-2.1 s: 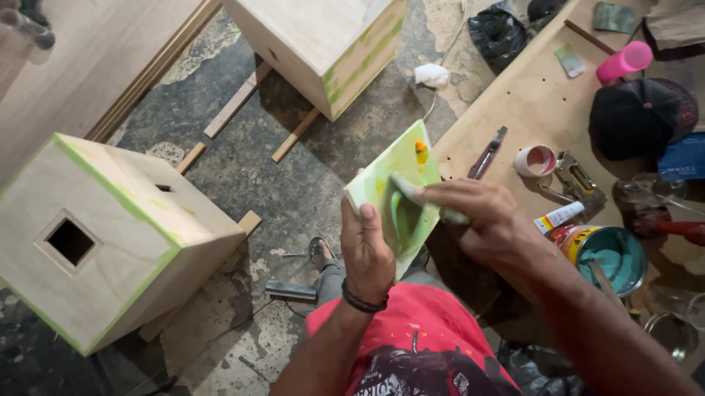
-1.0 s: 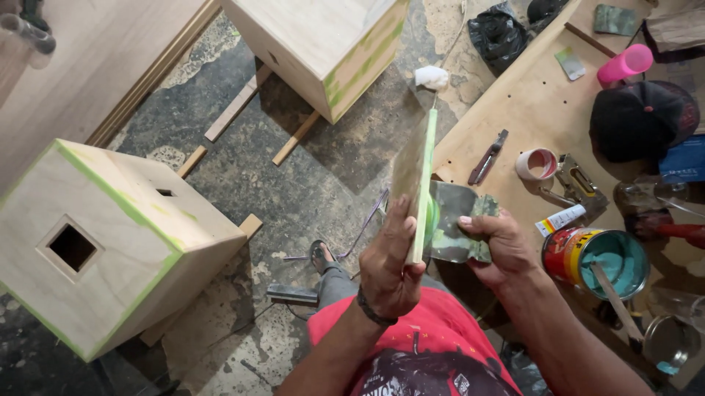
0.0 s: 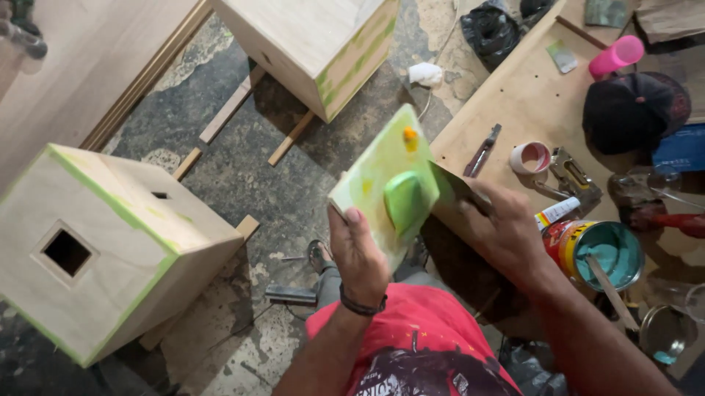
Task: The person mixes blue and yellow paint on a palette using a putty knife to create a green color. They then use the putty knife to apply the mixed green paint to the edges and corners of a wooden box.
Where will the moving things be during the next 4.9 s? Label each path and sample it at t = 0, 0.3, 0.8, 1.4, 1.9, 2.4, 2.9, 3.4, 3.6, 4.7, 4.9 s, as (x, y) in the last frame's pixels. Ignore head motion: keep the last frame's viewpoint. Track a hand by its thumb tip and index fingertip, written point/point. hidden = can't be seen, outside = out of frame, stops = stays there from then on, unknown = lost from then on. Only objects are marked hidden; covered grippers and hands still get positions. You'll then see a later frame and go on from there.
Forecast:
square paint-smeared palette board: (387, 187) (388, 190) (394, 170) (399, 192) (399, 192) (405, 194) (409, 195) (391, 179) (388, 178) (379, 168) (377, 170)
wide metal putty knife: (455, 187) (414, 202) (445, 217) (470, 202) (429, 226) (437, 244) (441, 259) (477, 250) (467, 190) (427, 260) (475, 238)
left hand: (357, 206)/(365, 184) (357, 204)/(366, 186) (386, 241)/(369, 202) (381, 228)/(373, 196) (357, 186)/(371, 176) (347, 194)/(364, 179) (348, 190)/(370, 181) (351, 182)/(352, 168) (355, 182)/(350, 158) (342, 181)/(349, 158) (340, 184)/(344, 156)
right hand: (464, 210)/(457, 188) (458, 254)/(409, 213) (445, 226)/(456, 225) (474, 207)/(488, 202) (429, 268)/(415, 242) (446, 292)/(428, 263) (454, 299)/(435, 280) (502, 284)/(489, 257) (459, 217)/(454, 194) (461, 267)/(425, 264) (499, 266)/(478, 243)

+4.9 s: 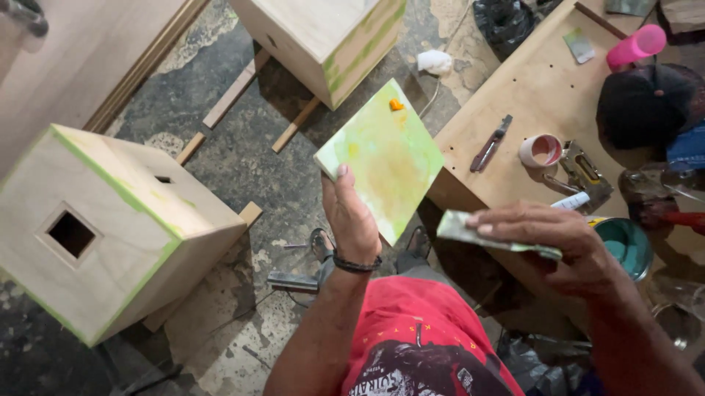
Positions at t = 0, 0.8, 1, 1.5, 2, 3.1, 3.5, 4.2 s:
square paint-smeared palette board: (382, 160) (395, 161) (388, 162) (392, 158) (392, 163) (402, 158) (412, 167) (406, 149)
wide metal putty knife: (480, 232) (450, 171) (423, 198) (456, 244) (436, 225) (458, 244) (444, 209) (465, 168)
left hand: (344, 173)/(349, 145) (369, 167)/(361, 149) (367, 156)/(352, 142) (349, 173)/(350, 144) (343, 182)/(352, 152) (358, 172)/(364, 142) (365, 169)/(364, 147) (378, 179)/(366, 156)
right hand: (504, 261)/(483, 237) (485, 204)/(451, 169) (467, 219)/(423, 201) (504, 267)/(458, 251) (434, 269)/(426, 244) (520, 268)/(461, 250) (454, 238)/(439, 226) (477, 189)/(462, 170)

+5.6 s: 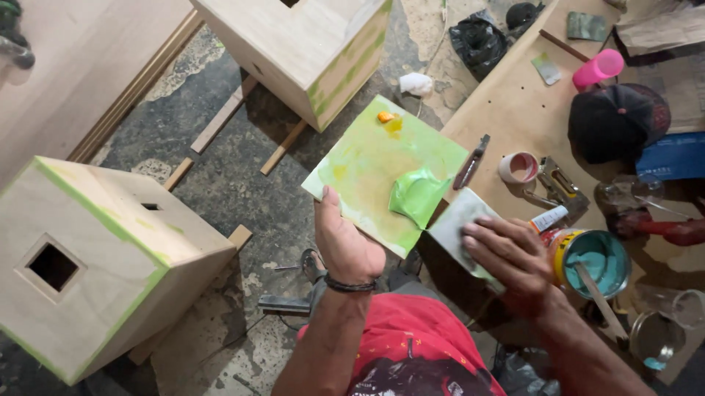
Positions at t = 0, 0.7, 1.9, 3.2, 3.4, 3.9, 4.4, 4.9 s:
square paint-smeared palette board: (387, 174) (386, 160) (440, 176) (386, 188) (387, 185) (383, 188) (384, 178) (406, 167)
wide metal putty knife: (465, 230) (450, 174) (464, 214) (449, 250) (479, 227) (419, 216) (436, 218) (451, 223)
left hand: (335, 188)/(333, 167) (366, 203)/(352, 174) (434, 265)/(428, 220) (335, 195)/(330, 175) (338, 209)/(346, 180) (342, 210)/(348, 182) (368, 214)/(363, 188) (414, 241)/(395, 196)
right hand: (471, 275)/(462, 247) (455, 195)/(449, 181) (471, 213)/(474, 199) (455, 281)/(440, 265) (488, 259)/(484, 232) (444, 234)/(418, 226) (444, 236)/(435, 238) (454, 231)/(459, 219)

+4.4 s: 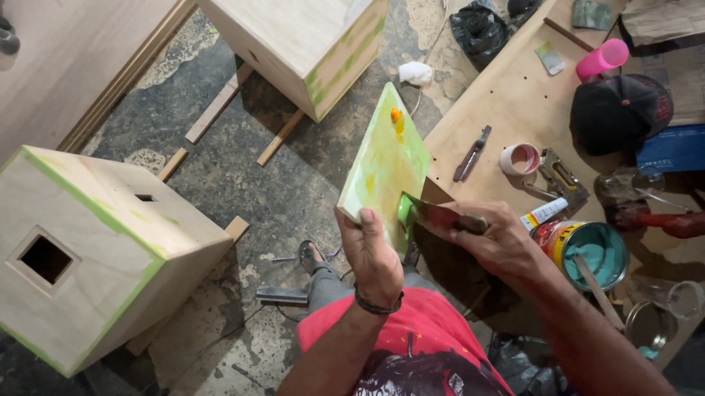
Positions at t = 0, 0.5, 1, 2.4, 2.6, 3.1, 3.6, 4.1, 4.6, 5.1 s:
square paint-smeared palette board: (386, 174) (409, 164) (418, 189) (339, 176) (352, 181) (355, 177) (379, 182) stops
wide metal putty knife: (438, 216) (454, 220) (448, 216) (450, 234) (438, 183) (411, 235) (467, 232) (439, 196) (412, 200) (420, 206)
left hand: (369, 211)/(364, 184) (416, 242)/(397, 194) (415, 260)/(405, 216) (300, 221)/(299, 197) (324, 207)/(296, 195) (340, 201)/(323, 176) (331, 203)/(333, 178) (336, 203)/(342, 178) (344, 187)/(343, 170) (334, 181)/(332, 167)
right hand: (447, 234)/(438, 236) (457, 228)/(462, 215) (456, 223)/(458, 202) (455, 257)/(456, 226) (460, 211)/(427, 177) (461, 252)/(413, 241) (504, 278)/(466, 237) (453, 244)/(441, 207) (430, 235)/(417, 211) (437, 244)/(425, 215)

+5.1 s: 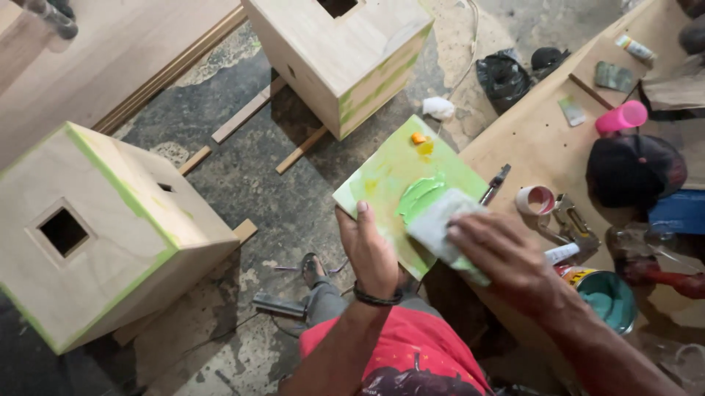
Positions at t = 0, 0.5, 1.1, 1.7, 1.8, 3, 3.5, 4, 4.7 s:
square paint-smeared palette board: (411, 196) (408, 194) (412, 197) (412, 191) (413, 190) (447, 194) (391, 206) (401, 199) (364, 192)
wide metal putty knife: (446, 225) (458, 202) (459, 211) (456, 195) (464, 190) (467, 230) (486, 223) (443, 237) (468, 245)
left hand: (367, 193)/(363, 181) (372, 197)/(372, 181) (383, 200)/(384, 183) (386, 210)/(391, 192) (389, 211)/(393, 194) (433, 260)/(445, 230) (370, 220)/(347, 201) (355, 214)/(345, 197) (321, 210)/(317, 192)
right hand: (459, 263)/(449, 235) (481, 224)/(465, 205) (481, 232)/(462, 225) (475, 207)/(458, 203) (487, 207)/(464, 202) (474, 235)/(477, 220) (496, 241)/(496, 221) (432, 264)/(433, 240) (478, 276)/(467, 244)

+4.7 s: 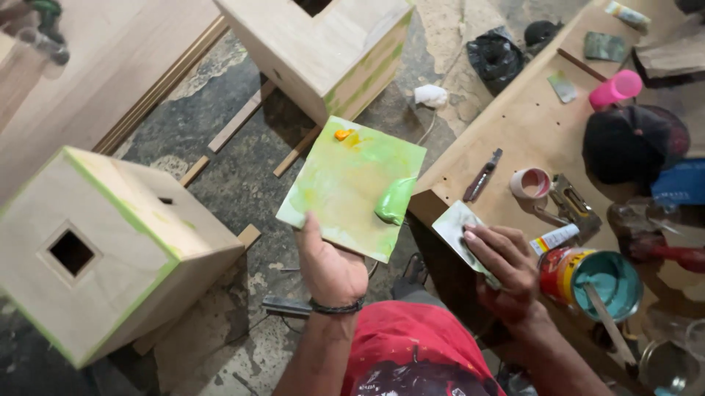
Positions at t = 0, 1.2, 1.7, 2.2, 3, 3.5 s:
square paint-smeared palette board: (352, 188) (240, 209) (205, 107) outside outside outside
wide metal putty knife: (463, 236) (436, 193) (387, 95) outside outside outside
left hand: (308, 210)/(305, 191) (205, 240)/(218, 212) (169, 123)/(188, 113) outside outside outside
right hand: (474, 268)/(461, 236) (450, 204)/(442, 183) (399, 100)/(395, 86) outside outside outside

